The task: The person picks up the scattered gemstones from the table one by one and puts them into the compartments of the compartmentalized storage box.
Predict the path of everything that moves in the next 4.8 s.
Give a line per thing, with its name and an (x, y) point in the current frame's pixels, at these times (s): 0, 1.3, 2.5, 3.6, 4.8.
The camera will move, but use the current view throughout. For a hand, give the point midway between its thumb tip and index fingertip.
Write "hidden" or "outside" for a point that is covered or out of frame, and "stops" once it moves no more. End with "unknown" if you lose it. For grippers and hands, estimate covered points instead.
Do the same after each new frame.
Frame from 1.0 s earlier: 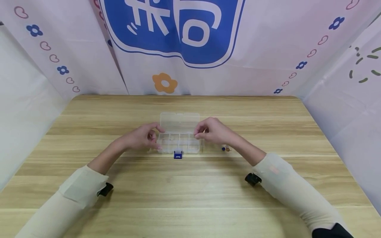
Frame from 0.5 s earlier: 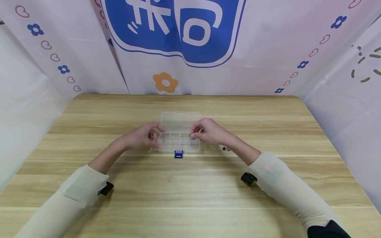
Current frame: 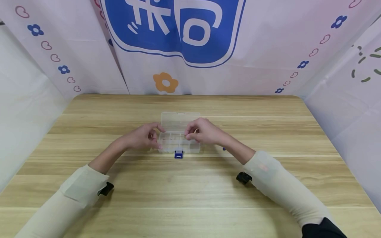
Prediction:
yellow gemstone: (185, 137) (176, 141) (172, 145) stops
right hand: (181, 138) (172, 141) (193, 138) (219, 142) (223, 144)

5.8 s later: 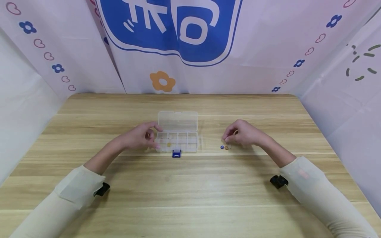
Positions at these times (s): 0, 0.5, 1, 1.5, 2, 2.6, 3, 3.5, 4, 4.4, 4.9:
pale lilac gemstone: (223, 140) (222, 138) (220, 138) (217, 136) (214, 135) (209, 135) (207, 134) (201, 134) (195, 133) (191, 133) (187, 133)
right hand: (220, 140) (218, 140) (217, 139) (214, 138) (209, 135) (205, 135) (202, 135) (197, 135) (190, 134) (187, 134) (183, 134)

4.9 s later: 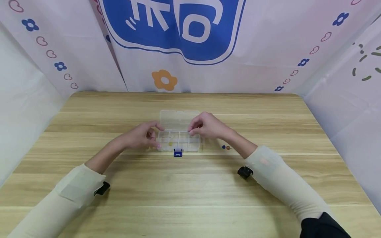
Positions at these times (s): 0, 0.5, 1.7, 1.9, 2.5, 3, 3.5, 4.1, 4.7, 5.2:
pale lilac gemstone: (189, 132) (186, 132) (181, 136) stops
right hand: (185, 133) (182, 133) (179, 132) (181, 132) (195, 133) (205, 134) (214, 137) (224, 142) (225, 147) (224, 149)

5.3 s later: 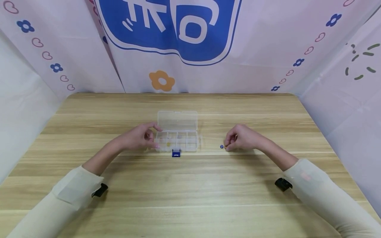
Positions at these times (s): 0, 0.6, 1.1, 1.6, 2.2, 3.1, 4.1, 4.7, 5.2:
orange gemstone: (226, 147) (225, 146) (224, 145) (224, 142) (223, 140) (219, 140) (206, 137) (195, 137) (189, 138)
right hand: (221, 149) (221, 147) (220, 145) (220, 142) (219, 140) (215, 141) (202, 137) (190, 138) (184, 138)

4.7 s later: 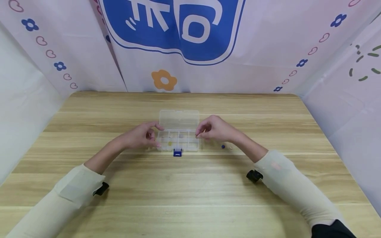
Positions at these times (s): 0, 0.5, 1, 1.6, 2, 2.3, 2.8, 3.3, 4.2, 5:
orange gemstone: (197, 137) (191, 138) (185, 138) (182, 146) stops
right hand: (192, 137) (186, 138) (181, 139) (179, 139) (185, 138) (194, 136) (207, 139) (218, 141) (226, 147) (227, 143)

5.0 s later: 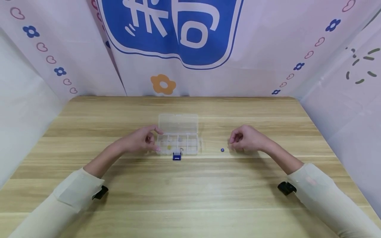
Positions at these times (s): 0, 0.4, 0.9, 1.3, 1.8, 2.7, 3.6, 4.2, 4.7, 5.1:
whitish clear gemstone: (229, 145) (226, 141) (218, 139) (212, 138) (205, 138) (196, 137) (192, 137) stops
right hand: (226, 146) (223, 144) (215, 140) (208, 139) (201, 139) (191, 138) (188, 137) (196, 135) (211, 141) (217, 146)

